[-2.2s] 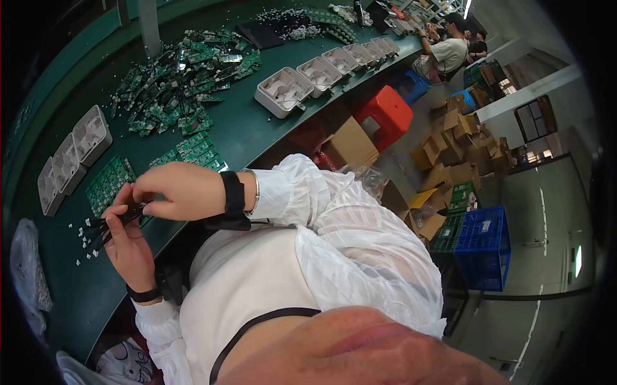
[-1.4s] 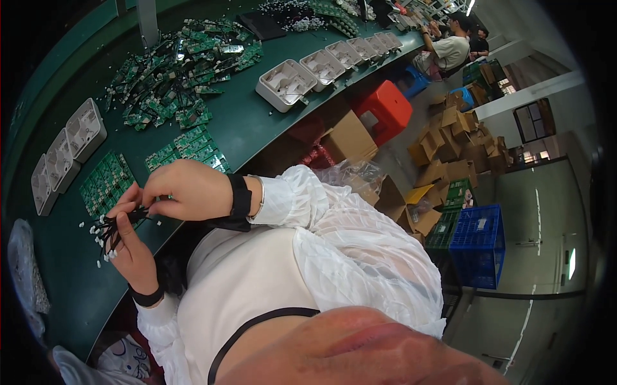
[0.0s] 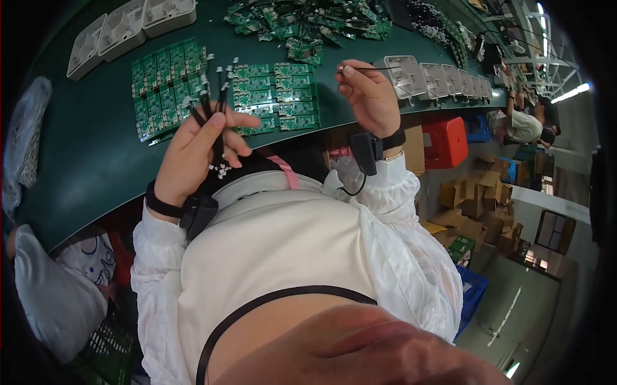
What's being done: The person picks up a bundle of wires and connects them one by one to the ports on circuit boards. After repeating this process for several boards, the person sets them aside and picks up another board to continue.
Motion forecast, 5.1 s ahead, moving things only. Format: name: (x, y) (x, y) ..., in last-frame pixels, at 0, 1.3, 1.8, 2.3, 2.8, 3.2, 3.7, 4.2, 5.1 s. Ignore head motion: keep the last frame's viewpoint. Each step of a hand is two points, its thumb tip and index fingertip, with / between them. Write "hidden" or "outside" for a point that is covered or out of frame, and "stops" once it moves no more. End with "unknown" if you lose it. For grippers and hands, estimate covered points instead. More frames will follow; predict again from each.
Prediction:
bundle of black wires with white connectors: (213, 117) (240, 111) (235, 113) (230, 114) (240, 112) (240, 111) (241, 111) (242, 117) (228, 91)
single black wire with white connectors: (371, 67) (310, 88) (292, 102) (356, 61) (320, 69) (322, 72) (314, 74) (302, 45) hidden
left hand: (216, 111)/(234, 117) (251, 105)/(264, 113) (240, 101)/(257, 110) (233, 96)/(257, 99) (246, 93)/(267, 96) (247, 94)/(267, 99) (248, 94)/(264, 105) (249, 99)/(268, 101) (236, 68)/(259, 82)
right hand: (349, 71)/(343, 62) (310, 88)/(304, 81) (327, 98)/(325, 93) (325, 73)/(324, 67) (296, 63)/(297, 57) (297, 63)/(297, 57) (296, 61)/(296, 57) (294, 60)/(297, 55) (308, 60)/(304, 48)

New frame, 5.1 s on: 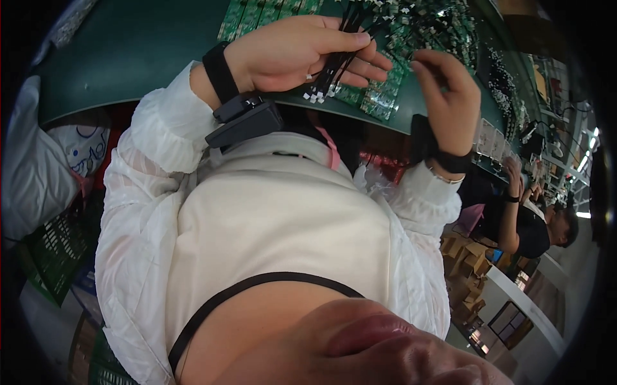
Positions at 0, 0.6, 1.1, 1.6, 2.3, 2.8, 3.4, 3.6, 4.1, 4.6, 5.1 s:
bundle of black wires with white connectors: (344, 45) (359, 7) (361, 39) (364, 25) (353, 40) (352, 61) (349, 62) (355, 59) (360, 43) (365, 47) (366, 44)
green circuit board panel: (367, 81) (380, 89) (380, 89) (380, 89) (380, 89) (380, 89) (380, 89) (380, 89) (379, 76) stops
single black wire with white connectors: hidden hidden hidden (369, 41) (459, 114) (429, 120) (429, 97) (429, 88) (409, 71) (410, 56) hidden
left hand: (366, 31)/(377, 56) (378, 0)/(391, 16) (382, 34)/(389, 56) (378, 14)/(396, 32) (370, 42)/(378, 58) (368, 60)/(373, 69) (368, 62)/(373, 75) (370, 61)/(377, 75) (379, 35)/(390, 59) (380, 42)/(381, 63) (381, 42)/(387, 63)
right hand: (418, 65)/(420, 53) (374, 58)/(379, 49) (421, 48)/(430, 39) (364, 72)/(372, 57) (448, 102)/(451, 97) (403, 102)/(407, 96) (402, 95)/(406, 91) (403, 94)/(406, 90) (402, 70)/(400, 62) (428, 70)/(429, 54) (416, 55)/(424, 37)

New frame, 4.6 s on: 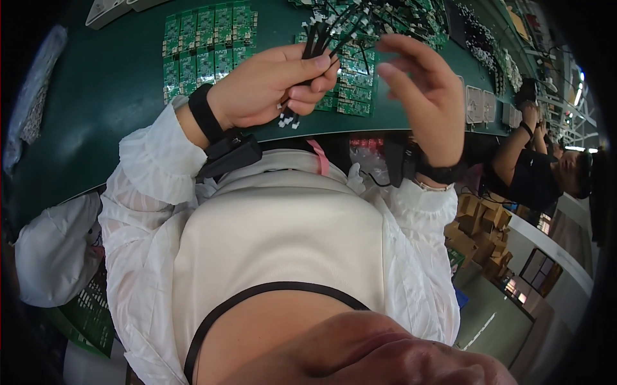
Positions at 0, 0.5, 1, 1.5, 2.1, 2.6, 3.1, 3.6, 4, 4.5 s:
bundle of black wires with white connectors: (310, 65) (312, 59) (301, 40) (306, 47) (298, 76) (302, 77) (301, 83) (304, 77) (306, 68) (313, 57)
single black wire with white connectors: hidden hidden (310, 51) (347, 56) (426, 83) (393, 74) (377, 56) hidden hidden hidden
single black wire with white connectors: hidden hidden hidden hidden hidden hidden hidden hidden (326, 72) (362, 65)
left hand: (325, 54)/(333, 78) (327, 53)/(341, 73) (306, 12)/(324, 28) (316, 42)/(324, 56) (317, 46)/(332, 57) (323, 59)/(333, 69) (322, 57)/(333, 69) (322, 52)/(332, 61) (319, 40)/(331, 49) (325, 41)/(339, 51)
right hand: (389, 67)/(387, 46) (372, 53)/(376, 28) (311, 83)/(313, 62) (369, 80)/(371, 67) (387, 83)/(389, 77) (363, 77)/(362, 72) (364, 70)/(365, 65) (374, 86)/(380, 76) (317, 108)/(320, 99) (382, 95)/(384, 96)

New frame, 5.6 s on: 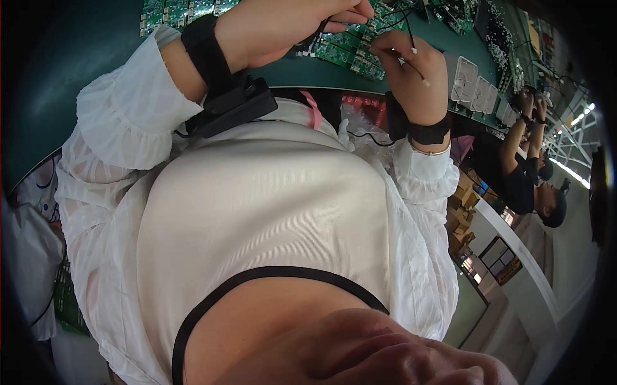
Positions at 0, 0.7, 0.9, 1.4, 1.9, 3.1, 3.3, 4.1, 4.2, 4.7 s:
bundle of black wires with white connectors: (321, 24) (322, 29) (329, 22) (348, 8) outside (340, 14) (346, 19) (329, 14) (329, 14) (344, 4)
single black wire with white connectors: (404, 59) (391, 31) (403, 36) hidden hidden hidden hidden hidden hidden hidden
single black wire with white connectors: hidden hidden hidden hidden hidden (420, 103) (408, 91) (405, 56) (404, 55) (411, 39)
left hand: outside/(363, 15) (354, 6)/(362, 21) outside/(367, 16) outside/(394, 15) outside outside/(384, 2) outside/(384, 11) outside/(360, 9) outside/(360, 8) outside
right hand: (386, 51)/(384, 47) (378, 45)/(382, 41) (382, 43)/(386, 36) (356, 60)/(361, 46) (344, 57)/(344, 42) (401, 81)/(406, 74) (389, 75)/(391, 67) (380, 63)/(385, 55) (379, 63)/(384, 55) (406, 89)/(415, 80)

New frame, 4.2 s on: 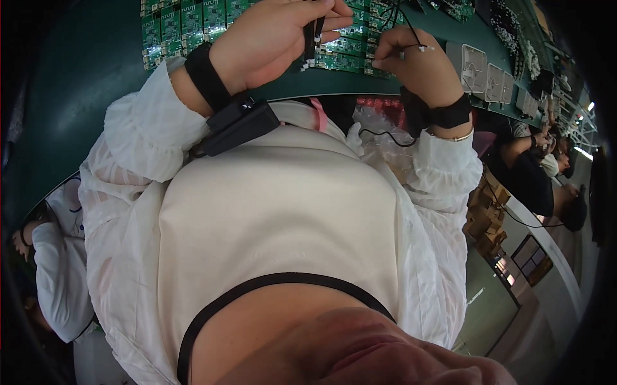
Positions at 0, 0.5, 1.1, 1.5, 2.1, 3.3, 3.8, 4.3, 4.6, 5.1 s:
bundle of black wires with white connectors: (314, 21) (320, 10) outside (326, 2) (326, 35) (313, 29) (322, 23) (301, 15) (309, 25) (311, 26)
single black wire with white connectors: (403, 49) (399, 31) hidden hidden hidden hidden hidden hidden hidden hidden
single black wire with white connectors: hidden hidden (349, 17) (390, 24) (403, 7) hidden hidden hidden hidden hidden
single black wire with white connectors: hidden hidden hidden hidden hidden hidden hidden (408, 0) (372, 7) (379, 15)
left hand: outside/(343, 10) outside outside outside/(342, 8) (341, 21)/(354, 41) (324, 16)/(339, 28) (329, 1)/(351, 13) outside outside (322, 1)/(339, 10)
right hand: (379, 62)/(382, 53) (402, 85)/(411, 74) (370, 32)/(366, 16) (375, 35)/(372, 24) (362, 1)/outside outside (353, 60)/(354, 51) (411, 4)/(416, 0) (361, 15)/(363, 11) (357, 14)/(358, 10)

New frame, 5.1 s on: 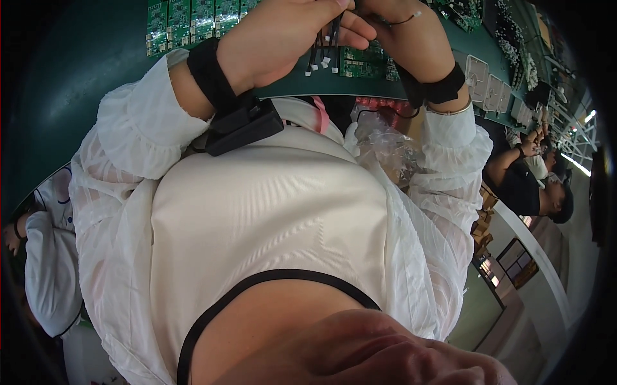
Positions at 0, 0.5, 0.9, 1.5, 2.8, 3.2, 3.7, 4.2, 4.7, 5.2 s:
bundle of black wires with white connectors: (328, 24) (330, 31) (337, 27) (340, 15) (312, 5) (321, 10) (321, 8) outside outside outside
single black wire with white connectors: hidden hidden hidden (366, 23) (394, 40) (394, 13) hidden hidden hidden hidden
single black wire with white connectors: hidden hidden hidden hidden hidden hidden hidden hidden (366, 2) (409, 51)
left hand: (342, 1)/(357, 12) (347, 8)/(361, 16) outside/(362, 8) (349, 1)/(359, 10) outside outside outside outside outside outside
right hand: (374, 17)/(375, 14) (370, 4)/(365, 1) (410, 24)/(412, 21) (392, 33)/(396, 25) (366, 34)/(363, 27) (363, 28)/(363, 19) (363, 28)/(364, 13) (392, 11)/outside (373, 19)/(374, 13) (361, 31)/(359, 23)

